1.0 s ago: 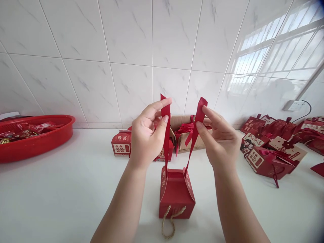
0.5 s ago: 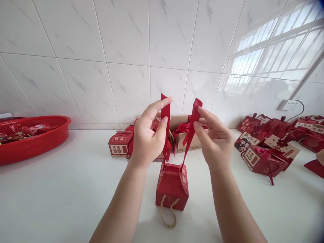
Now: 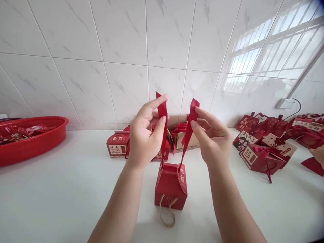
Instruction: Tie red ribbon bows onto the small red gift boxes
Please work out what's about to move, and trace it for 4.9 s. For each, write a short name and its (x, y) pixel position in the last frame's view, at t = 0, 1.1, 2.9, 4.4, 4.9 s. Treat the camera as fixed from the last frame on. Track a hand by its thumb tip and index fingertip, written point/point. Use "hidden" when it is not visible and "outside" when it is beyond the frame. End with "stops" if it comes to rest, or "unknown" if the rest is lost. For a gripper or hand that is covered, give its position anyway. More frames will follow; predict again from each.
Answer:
small red gift box with gold rope handle: (171, 187) (183, 180) (170, 186) (173, 179) (173, 193)
red satin ribbon: (164, 126) (187, 124) (186, 129) (182, 130) (182, 135)
left hand: (169, 118)/(167, 98) (185, 124)/(184, 120) (176, 127)/(180, 134) (181, 130)/(181, 133) (167, 130)/(165, 133)
right hand: (194, 124)/(196, 108) (188, 125)/(188, 124) unknown

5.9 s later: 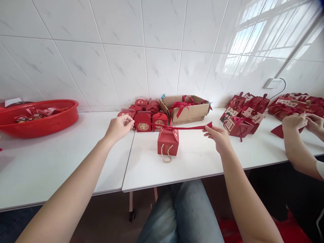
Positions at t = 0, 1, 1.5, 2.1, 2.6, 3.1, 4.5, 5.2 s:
red satin ribbon: (171, 128) (170, 135) (171, 134) (174, 134) (174, 134) (176, 127) (173, 130) (172, 130)
left hand: (133, 123)/(132, 124) (128, 138)/(128, 139) (164, 131)/(162, 131) (171, 133)/(165, 133) (169, 133)/(165, 135) (175, 129)/(173, 127) (170, 123)/(172, 128) (169, 128)/(168, 131)
right hand: (205, 126)/(204, 130) (208, 143)/(207, 147) (182, 131)/(183, 132) (178, 129)/(184, 137) (188, 135)/(188, 140) (178, 124)/(176, 126) (170, 133)/(170, 134) (170, 129)/(175, 128)

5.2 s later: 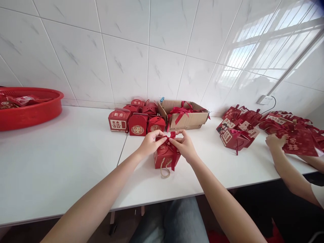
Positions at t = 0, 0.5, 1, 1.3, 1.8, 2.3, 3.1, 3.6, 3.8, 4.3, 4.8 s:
red satin ribbon: (171, 139) (169, 142) (170, 144) (170, 145) (169, 143) (168, 144) (171, 143) (174, 145) (173, 143) (170, 146) (167, 145)
left hand: (168, 137)/(166, 140) (168, 142)/(166, 140) (166, 144)/(167, 143) (166, 143)/(167, 143) (167, 143)/(166, 143) (168, 143)/(168, 143) (168, 143)/(170, 143) (170, 143)/(170, 142) (168, 143)/(169, 142) (164, 142)/(168, 141) (164, 140)/(166, 136)
right hand: (169, 138)/(175, 137) (168, 141)/(167, 142) (171, 143)/(168, 144) (169, 143)/(168, 146) (169, 141)/(166, 147) (168, 141)/(165, 143) (175, 144)/(171, 143) (179, 144)/(173, 143) (182, 148)/(176, 145) (176, 140)/(170, 132) (173, 140)/(166, 141)

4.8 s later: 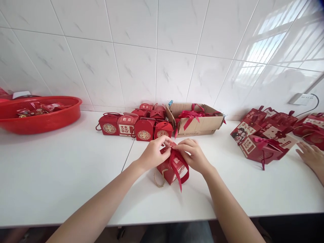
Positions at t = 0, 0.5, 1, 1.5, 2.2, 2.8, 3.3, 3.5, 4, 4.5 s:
red satin ribbon: (174, 155) (173, 157) (175, 156) (179, 150) (176, 150) (171, 150) (172, 148) (171, 149) (176, 151) (176, 155)
left hand: (170, 149)/(172, 145) (169, 148)/(172, 143) (167, 148)/(170, 142) (169, 148)/(173, 148) (173, 143)/(172, 151) (176, 147)/(177, 148) (151, 131)/(150, 132) (154, 139)/(149, 123) (171, 152)/(172, 153) (169, 152)/(161, 156)
right hand: (181, 148)/(173, 150) (183, 152)/(172, 156) (185, 153)/(172, 161) (187, 150)/(176, 147) (184, 153)/(178, 151) (181, 153)/(179, 145) (196, 147)/(193, 137) (200, 144)/(197, 138) (183, 153)/(179, 150) (183, 155)/(184, 158)

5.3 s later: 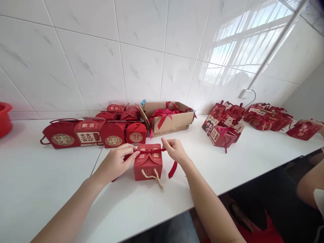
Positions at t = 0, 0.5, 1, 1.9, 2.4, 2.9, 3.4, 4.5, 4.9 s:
small red gift box with gold rope handle: (148, 163) (150, 163) (150, 164) (150, 164) (149, 166) (150, 165) (151, 165) (152, 170) (152, 170)
red satin ribbon: (150, 152) (152, 154) (153, 151) (157, 144) (154, 144) (152, 148) (153, 148) (152, 149) (150, 152)
left hand: (140, 152)/(133, 163) (139, 154)/(135, 163) (143, 151)/(143, 148) (154, 146)/(156, 139) (154, 142)/(155, 142) (146, 150)/(142, 147) (145, 149)/(139, 153) (148, 150)/(144, 153) (150, 154)/(148, 150)
right hand: (162, 139)/(170, 150) (161, 142)/(169, 155) (166, 149)/(163, 150) (161, 144)/(163, 145) (154, 150)/(151, 150) (155, 149)/(153, 151) (156, 151)/(155, 154) (152, 150)/(156, 146) (151, 153)/(150, 153)

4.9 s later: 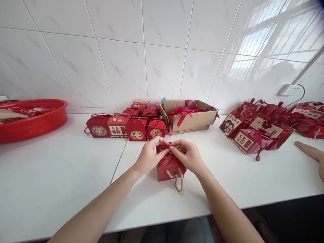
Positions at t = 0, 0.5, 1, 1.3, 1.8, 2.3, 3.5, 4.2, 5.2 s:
small red gift box with gold rope handle: (171, 165) (169, 163) (166, 167) (165, 166) (163, 168) stops
red satin ribbon: (170, 147) (170, 148) (171, 155) (169, 152) (169, 151) (166, 153) (163, 153) (161, 157) (161, 158)
left hand: (169, 149)/(168, 145) (168, 148)/(167, 147) (163, 147)/(166, 149) (165, 147)/(162, 146) (165, 152)/(169, 153) (161, 153)/(167, 153) (160, 151)/(162, 153) (157, 151)/(157, 153) (159, 154)/(164, 153)
right hand: (171, 148)/(169, 148) (170, 150)/(169, 152) (169, 148)/(169, 158) (168, 147)/(168, 156) (170, 150)/(168, 160) (176, 153)/(176, 150) (173, 151)/(162, 151) (175, 155)/(162, 162) (177, 156)/(162, 162)

